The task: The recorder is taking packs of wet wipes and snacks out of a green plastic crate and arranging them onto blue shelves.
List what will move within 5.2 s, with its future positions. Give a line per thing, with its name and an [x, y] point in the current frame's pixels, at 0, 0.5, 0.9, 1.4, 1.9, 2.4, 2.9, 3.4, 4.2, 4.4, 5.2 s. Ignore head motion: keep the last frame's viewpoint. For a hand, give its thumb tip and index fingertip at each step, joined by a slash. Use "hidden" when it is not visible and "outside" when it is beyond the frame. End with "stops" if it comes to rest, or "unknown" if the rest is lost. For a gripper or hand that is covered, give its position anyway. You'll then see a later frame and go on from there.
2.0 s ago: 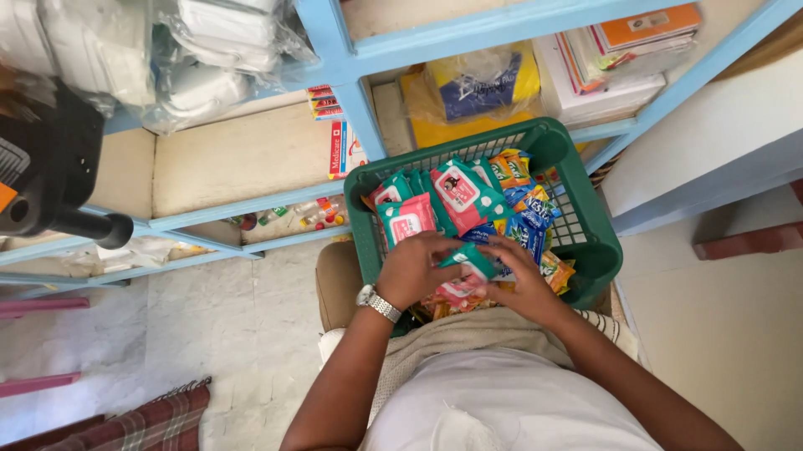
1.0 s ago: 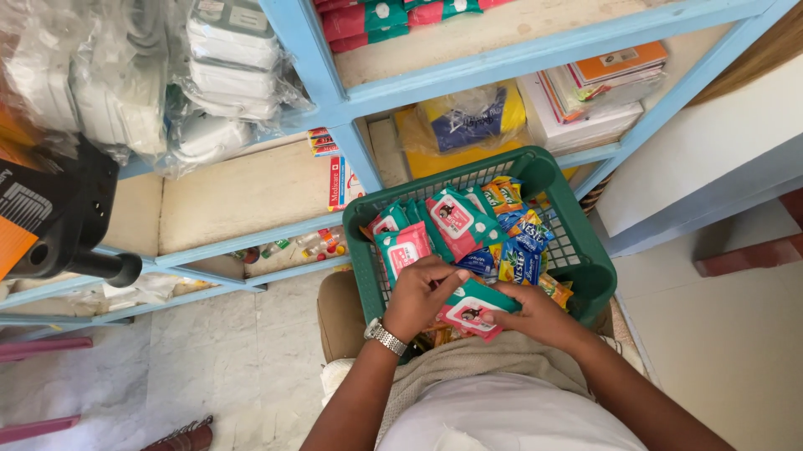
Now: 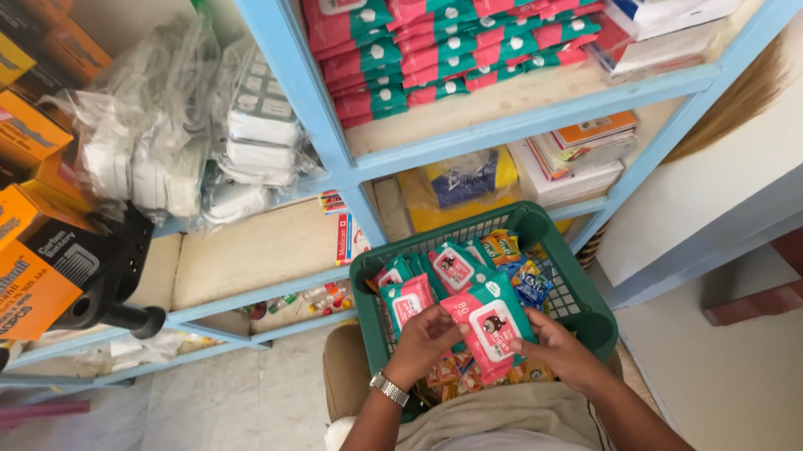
pink and teal wet wipes pack: [493, 326] [484, 323] [487, 312] [484, 259] [470, 159] [428, 35] outside outside outside outside outside
left hand: [464, 331]/[459, 322] [482, 354]/[462, 296] [477, 360]/[448, 288] [472, 314]/[439, 238] [460, 223]/[429, 179] [441, 131]/[414, 84] [390, 53]/[348, 6] [395, 66]/outside [394, 39]/outside [398, 33]/outside [402, 35]/outside
right hand: [511, 342]/[503, 314] [510, 342]/[501, 317] [510, 338]/[504, 310] [506, 288]/[501, 257] [505, 196]/[503, 156] [473, 79]/[471, 35] [410, 1]/outside outside outside outside outside

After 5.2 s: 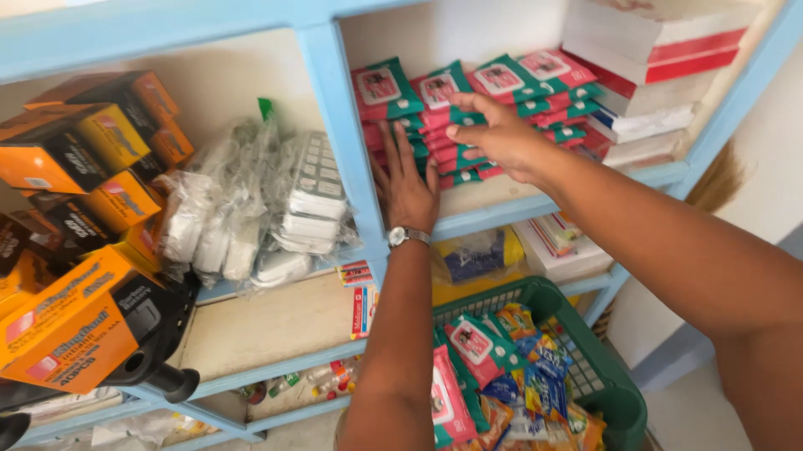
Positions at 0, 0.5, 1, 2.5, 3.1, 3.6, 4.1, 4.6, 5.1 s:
pink and teal wet wipes pack: [445, 398] [445, 398] [445, 398] [495, 414] [534, 418] [537, 422] [541, 405] [534, 397] [529, 400]
left hand: [435, 161]/[398, 122] [448, 199]/[430, 173] [454, 305]/[444, 275] [499, 418]/[489, 384] [544, 415]/[525, 376] [519, 389]/[515, 378] [520, 394]/[509, 391] [530, 396]/[514, 367] [525, 412]/[497, 384]
right hand: [453, 132]/[451, 100] [531, 328]/[522, 299] [541, 413]/[531, 394] [543, 438]/[543, 410] outside/[539, 423] [560, 446]/[543, 422] [570, 423]/[557, 401] [566, 418]/[554, 404] [568, 409]/[553, 408]

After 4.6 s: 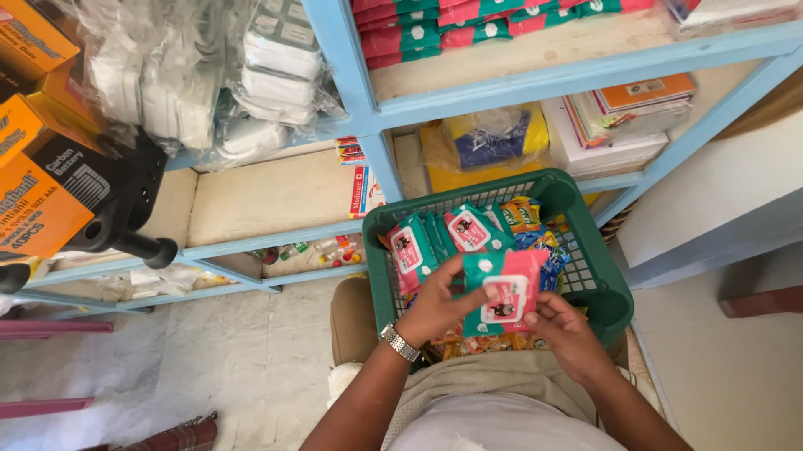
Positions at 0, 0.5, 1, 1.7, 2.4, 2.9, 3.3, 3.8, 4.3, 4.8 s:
pink and teal wet wipes pack: [502, 294] [500, 296] [497, 288] [507, 249] [537, 62] outside outside outside outside outside
left hand: [493, 294]/[485, 264] [489, 306]/[471, 277] [486, 331]/[460, 269] [479, 306]/[466, 237] [490, 145]/[478, 57] outside outside [483, 2]/outside outside outside
right hand: [530, 316]/[523, 302] [535, 309]/[522, 306] [531, 308]/[527, 292] [541, 290]/[539, 258] [579, 135]/[579, 87] outside outside outside outside outside

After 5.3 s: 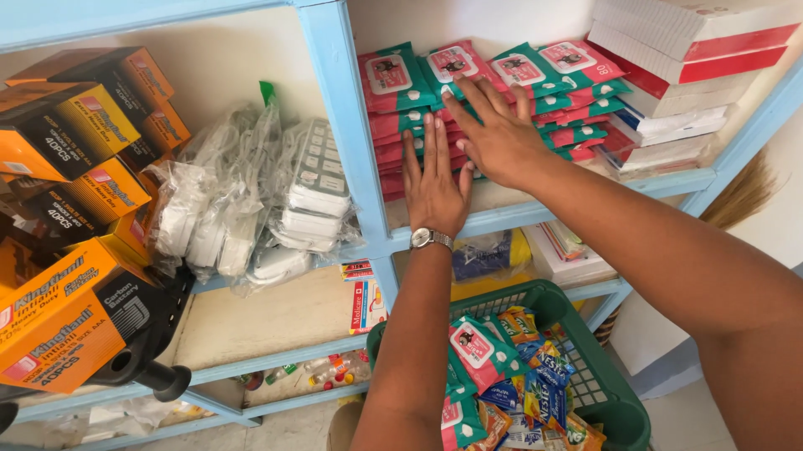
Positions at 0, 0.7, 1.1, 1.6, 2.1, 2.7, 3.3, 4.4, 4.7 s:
pink and teal wet wipes pack: [478, 351] [478, 351] [478, 351] [478, 351] [505, 348] [538, 381] [546, 412] [570, 413] [567, 418]
left hand: [470, 165]/[438, 119] [462, 174]/[451, 136] [472, 221]/[467, 204] [477, 281]/[483, 245] [499, 391]/[485, 354] [552, 371]/[548, 337] [545, 367]/[532, 360] [585, 416]/[569, 384] [574, 417]/[558, 393]
right hand: [465, 145]/[448, 98] [478, 191]/[468, 143] [516, 263]/[516, 224] [511, 372]/[506, 343] [537, 412]/[534, 376] [575, 430]/[566, 400] [583, 421]/[576, 405] [594, 437]/[583, 419] [599, 429]/[585, 414]

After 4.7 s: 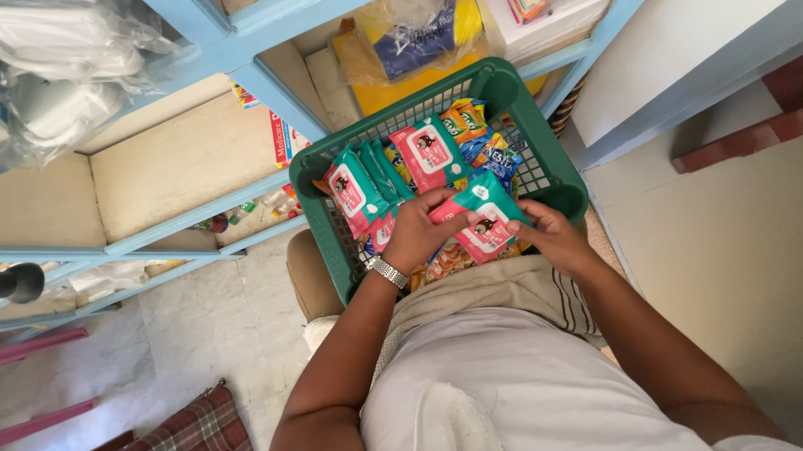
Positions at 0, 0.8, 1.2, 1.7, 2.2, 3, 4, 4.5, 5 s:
pink and teal wet wipes pack: [482, 219] [472, 188] [475, 151] outside outside outside outside outside hidden
left hand: [474, 220]/[464, 198] [470, 210]/[426, 163] [472, 220]/[442, 160] [455, 97]/outside outside outside outside outside outside
right hand: [509, 225]/[501, 212] [518, 206]/[507, 193] [518, 185]/[508, 166] [531, 43]/[523, 5] outside outside outside outside outside

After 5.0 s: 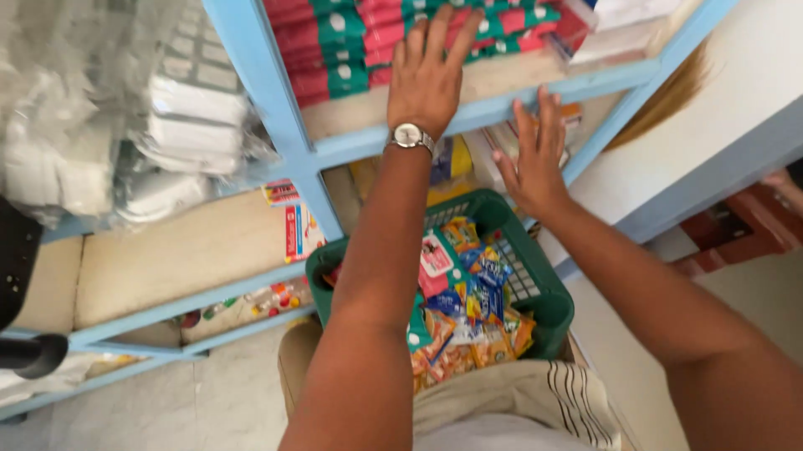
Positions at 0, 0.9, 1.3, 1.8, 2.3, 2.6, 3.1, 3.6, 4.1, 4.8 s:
pink and teal wet wipes pack: [438, 261] [438, 261] [438, 261] [438, 261] [455, 262] [464, 272] [471, 285] [488, 299] [492, 303] [492, 283]
left hand: [450, 65]/[471, 10] [472, 129]/[454, 107] unknown
right hand: [493, 152]/[518, 102] [460, 302]/[458, 272] [467, 305]/[467, 276] [468, 306]/[470, 279] [469, 310]/[473, 282] [473, 310]/[480, 291] [478, 309]/[488, 282] [491, 324]/[500, 294] [516, 294]/[511, 285] [522, 299]/[519, 280]

